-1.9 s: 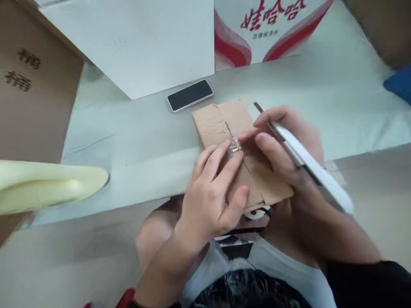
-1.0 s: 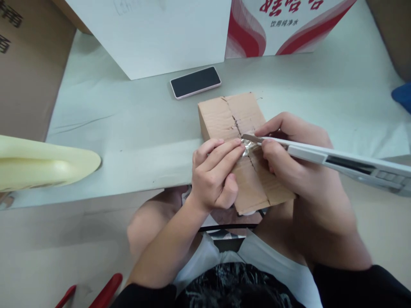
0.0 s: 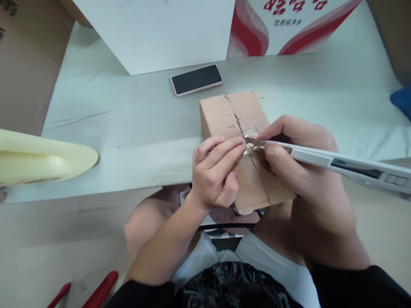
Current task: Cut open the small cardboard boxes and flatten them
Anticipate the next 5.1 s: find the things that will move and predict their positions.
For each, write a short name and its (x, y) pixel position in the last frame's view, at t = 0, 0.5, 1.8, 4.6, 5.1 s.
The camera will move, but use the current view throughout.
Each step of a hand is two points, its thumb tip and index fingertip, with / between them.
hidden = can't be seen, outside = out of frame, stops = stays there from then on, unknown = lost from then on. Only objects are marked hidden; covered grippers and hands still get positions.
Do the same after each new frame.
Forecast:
white utility knife: (331, 161) (327, 164) (329, 165) (402, 150) (339, 148)
small brown cardboard box: (245, 151) (246, 150) (246, 151) (232, 151) (204, 128)
left hand: (234, 172)/(250, 146) (235, 173)/(250, 147) (235, 171)/(248, 148) (218, 176)/(231, 155) (186, 147)/(179, 130)
right hand: (268, 146)/(261, 150) (262, 145)/(254, 146) (261, 149)/(255, 152) (386, 130)/(354, 128) (296, 109)/(293, 105)

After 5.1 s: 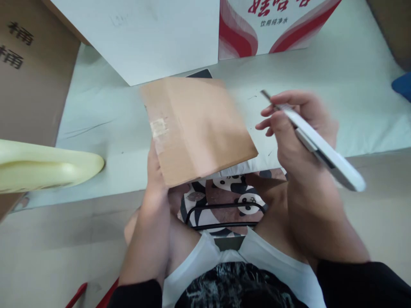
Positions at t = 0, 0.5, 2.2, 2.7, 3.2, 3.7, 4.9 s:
white utility knife: (313, 141) (287, 137) (286, 133) (253, 137) (271, 128) (288, 137) hidden
small brown cardboard box: (196, 130) (183, 126) (189, 135) (187, 128) (174, 101) (182, 71) outside
left hand: (179, 149)/(174, 134) (109, 151)/(141, 112) (110, 130)/(137, 127) (114, 131)/(137, 123) (122, 135)/(121, 129) (136, 131)/(138, 129) (164, 153)/(160, 167)
right hand: (270, 107)/(270, 103) (254, 133)/(258, 123) (252, 126)/(273, 118) (235, 137)/(256, 124) (247, 120)/(248, 118) (247, 123)/(253, 129) unknown

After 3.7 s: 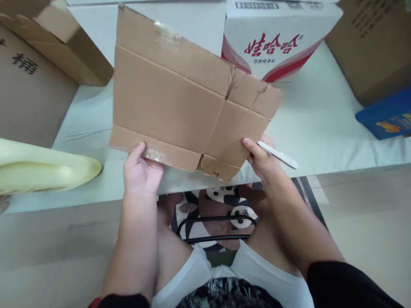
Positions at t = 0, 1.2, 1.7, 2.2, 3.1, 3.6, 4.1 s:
white utility knife: (276, 154) hidden (224, 78) (39, 36) (210, 168) (281, 181) hidden
small brown cardboard box: (191, 96) (322, 56) stops
small brown cardboard box: hidden hidden outside outside (89, 176) (141, 147) (165, 154)
left hand: (143, 141)/(145, 139) (168, 162)/(163, 175) (119, 166)/(114, 181) (85, 164)/(80, 186) (31, 176)/(39, 150) (87, 155)/(111, 161) (95, 151)/(123, 152)

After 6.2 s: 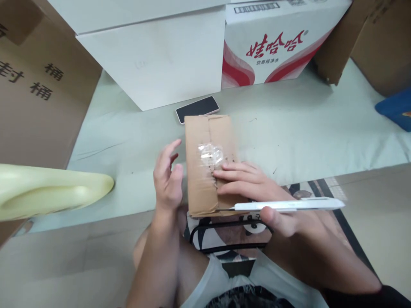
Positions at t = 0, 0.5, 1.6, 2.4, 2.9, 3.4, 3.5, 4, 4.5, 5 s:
white utility knife: (283, 206) (320, 198) (306, 177) (300, 167) (282, 159) (284, 161) (283, 161) (290, 167) (298, 167) (297, 170)
small brown cardboard box: (211, 164) (232, 180) (235, 182) stops
left hand: (186, 161)/(185, 144) (223, 199)/(234, 172) (224, 198)/(238, 175) stops
right hand: (267, 226)/(217, 195) (270, 172)/(259, 174) (244, 166)/(243, 164) (256, 156)/(261, 162) (252, 153)/(259, 157) (250, 159)/(256, 161) (251, 159)/(255, 162) (252, 162)/(256, 164) (258, 163)/(262, 166) (257, 165)/(261, 169)

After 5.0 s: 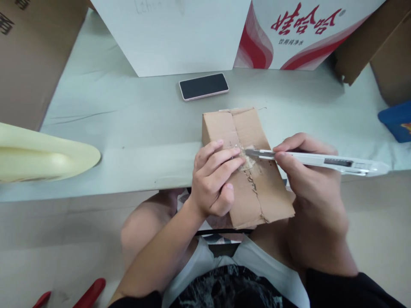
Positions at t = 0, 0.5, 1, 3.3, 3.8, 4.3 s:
white utility knife: (318, 161) (320, 165) (318, 166) (307, 164) (309, 178) hidden
small brown cardboard box: (247, 168) (247, 167) (247, 167) (240, 131) (236, 136) (236, 140)
left hand: (229, 184)/(247, 161) (229, 183)/(248, 160) (226, 183)/(247, 160) (213, 171)/(230, 146) (217, 177)/(223, 158) (208, 183)/(211, 171)
right hand: (271, 152)/(274, 157) (267, 158)/(270, 162) (264, 161)/(268, 167) (269, 161)/(286, 143) (274, 170)/(277, 165) unknown

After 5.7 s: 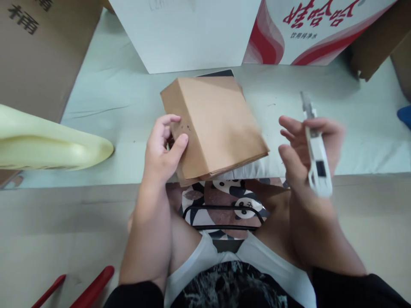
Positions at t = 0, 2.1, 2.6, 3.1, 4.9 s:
white utility knife: (316, 147) (302, 137) (322, 131) (286, 136) outside
small brown cardboard box: (212, 128) (215, 140) (208, 128) (218, 155) outside
right hand: (274, 151)/(306, 125) (283, 131)/(286, 129) (307, 122)/(301, 125) (259, 137)/(273, 129) outside

